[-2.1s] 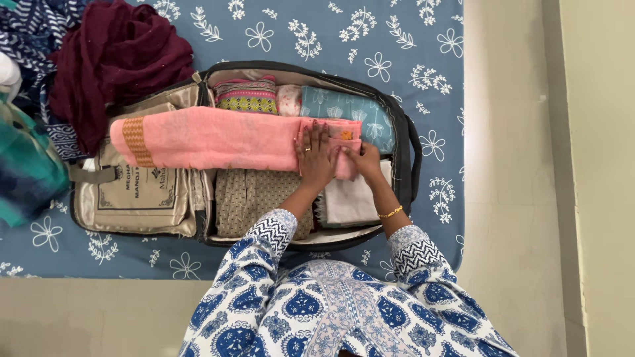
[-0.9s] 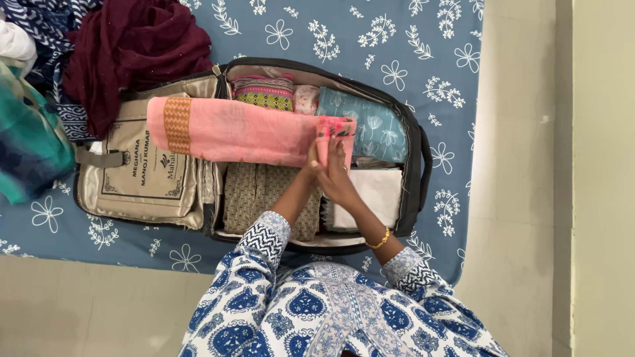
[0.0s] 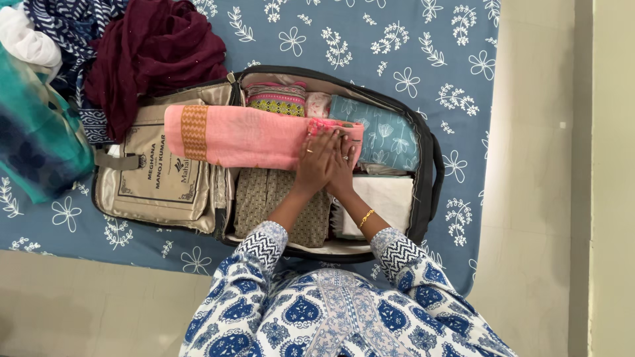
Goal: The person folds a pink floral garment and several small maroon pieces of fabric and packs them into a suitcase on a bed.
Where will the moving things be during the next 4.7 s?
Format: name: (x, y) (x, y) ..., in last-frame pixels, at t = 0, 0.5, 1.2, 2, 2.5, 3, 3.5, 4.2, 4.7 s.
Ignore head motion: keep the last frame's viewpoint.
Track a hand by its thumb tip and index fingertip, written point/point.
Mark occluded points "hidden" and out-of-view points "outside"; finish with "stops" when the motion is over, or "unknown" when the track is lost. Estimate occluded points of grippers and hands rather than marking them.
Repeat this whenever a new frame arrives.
pink floral garment: (264, 139) (258, 139) (257, 137) (271, 149) (259, 148) (260, 148) (259, 148) (252, 143) (263, 148)
left hand: (332, 154)/(330, 133) (334, 155)/(337, 129) (330, 152)/(329, 128) (336, 154)/(319, 135) (309, 147)/(316, 145) (293, 145)/(281, 127) (315, 171)/(320, 151) (289, 151)/(297, 130) (238, 145)/(182, 125)
right hand: (320, 163)/(332, 136) (317, 178)/(323, 156) (337, 154)/(339, 157) (349, 160)/(353, 157) (291, 180)/(309, 148) (289, 184)/(294, 154) (294, 188)/(293, 163) (284, 183)/(285, 168) (268, 186)/(274, 148)

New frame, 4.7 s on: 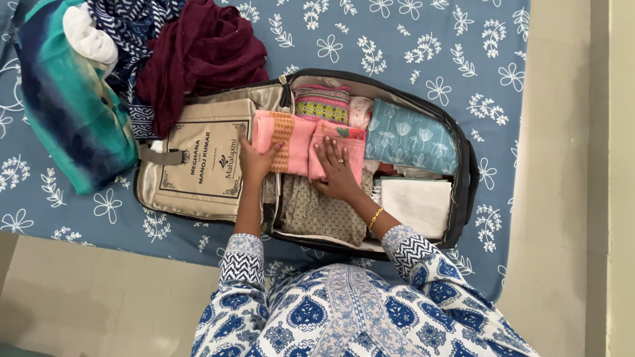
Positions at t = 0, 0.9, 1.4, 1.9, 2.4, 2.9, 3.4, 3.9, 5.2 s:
pink floral garment: (308, 147) (308, 148) (331, 155) (328, 153) (338, 156) (343, 161) (332, 174) (339, 200) (353, 137)
left hand: (284, 144)/(233, 125) (274, 133)/(273, 129) (355, 161)/(351, 141) (360, 158)/(347, 135) (360, 169)/(357, 145) (330, 174)/(343, 161) (318, 175)/(333, 166) (330, 180)/(327, 175) (351, 140)/(353, 117)
right hand: (311, 183)/(318, 146) (315, 184)/(316, 146) (299, 188)/(321, 148) (326, 205)/(327, 190) (330, 163)/(326, 141) (354, 169)/(344, 149) (346, 204)/(341, 171) (355, 198)/(354, 196) (350, 145)/(358, 123)

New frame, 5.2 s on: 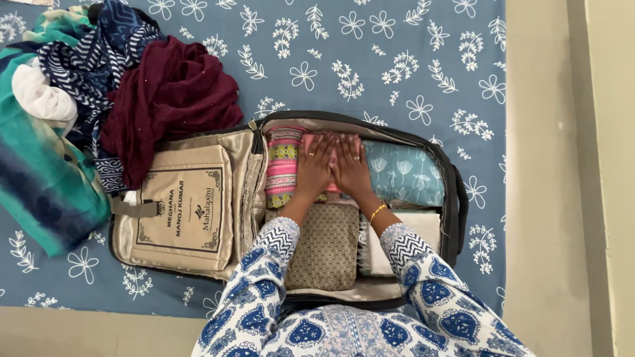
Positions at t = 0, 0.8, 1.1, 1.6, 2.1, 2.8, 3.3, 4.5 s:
pink floral garment: (332, 159) (331, 162) (327, 156) (323, 153) (316, 160) (258, 119) stops
left hand: (333, 160)/(333, 137) (327, 169)/(328, 149) (331, 173)/(330, 149) (331, 171)/(330, 149) (324, 189)/(319, 164) (319, 212)/(312, 188) (312, 266)/(302, 244) (317, 189)/(312, 163)
right hand: (332, 164)/(339, 142) (337, 166)/(339, 147) (335, 176)/(337, 155) (334, 173)/(337, 154) (320, 199)/(329, 171) (335, 213)/(340, 191) (325, 257)/(328, 247) (328, 177)/(337, 160)

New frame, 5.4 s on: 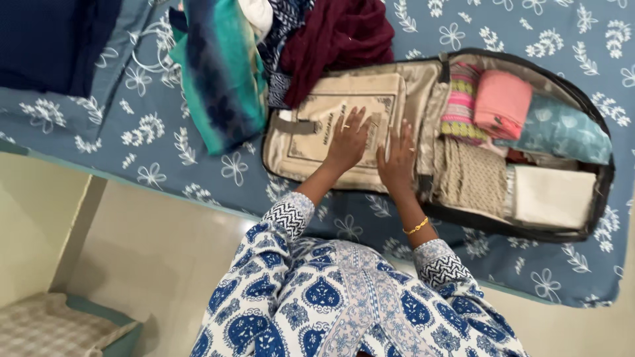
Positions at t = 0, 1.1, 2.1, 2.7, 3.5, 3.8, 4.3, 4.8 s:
sheer maroon fabric: (337, 38) (371, 47) (344, 151) (354, 233) (381, 288) (380, 262) (359, 279) (367, 272)
left hand: (364, 136)/(369, 118) (338, 121)/(333, 104) (350, 153)/(346, 132) (390, 235)/(411, 216) (372, 229)/(368, 226) (330, 202)/(324, 199) (342, 190)/(341, 182) (366, 198)/(379, 177)
right hand: (379, 148)/(391, 129) (368, 108)/(372, 98) (329, 248)/(323, 242) (428, 200)/(404, 194) (411, 247)/(411, 241) (430, 230)/(438, 223) (419, 218)/(422, 209) (349, 251)/(388, 221)

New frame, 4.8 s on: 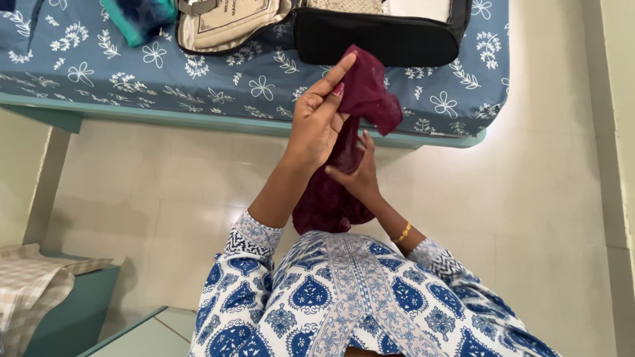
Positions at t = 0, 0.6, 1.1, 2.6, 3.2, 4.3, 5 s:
sheer maroon fabric: (345, 149) (345, 178) (335, 176) (339, 186) (343, 187) (335, 176) (333, 198)
left hand: (340, 90)/(352, 61) (354, 133)/(315, 72) (310, 119)/(315, 109) (322, 127)/(324, 123) (345, 141)/(357, 123) (291, 129)/(306, 117) (294, 110)/(297, 110)
right hand: (329, 170)/(367, 132) (372, 135)/(363, 127) (360, 151)/(365, 142) (348, 138)/(347, 135) (355, 121)/(353, 124) (364, 129)/(363, 120) (372, 130)/(372, 132)

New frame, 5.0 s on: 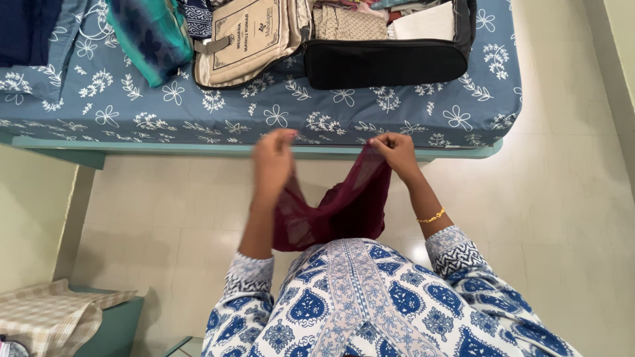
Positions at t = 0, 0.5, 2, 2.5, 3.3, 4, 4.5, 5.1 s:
sheer maroon fabric: (337, 210) (348, 200) (345, 185) (338, 189) (343, 209) (343, 202) (333, 196) (331, 204)
left hand: (291, 129)/(294, 129) (354, 148)/(350, 140) (292, 128)/(287, 136) (287, 126)/(279, 122) (350, 171)/(352, 162) (336, 157)/(340, 155) (318, 147)/(319, 143) (291, 138)/(266, 114)
right hand: (373, 141)/(373, 143) (357, 141)/(358, 137) (390, 127)/(387, 130) (387, 140)/(386, 141) (354, 168)/(354, 164) (358, 158)/(358, 156) (381, 152)/(375, 144) (397, 149)/(394, 149)

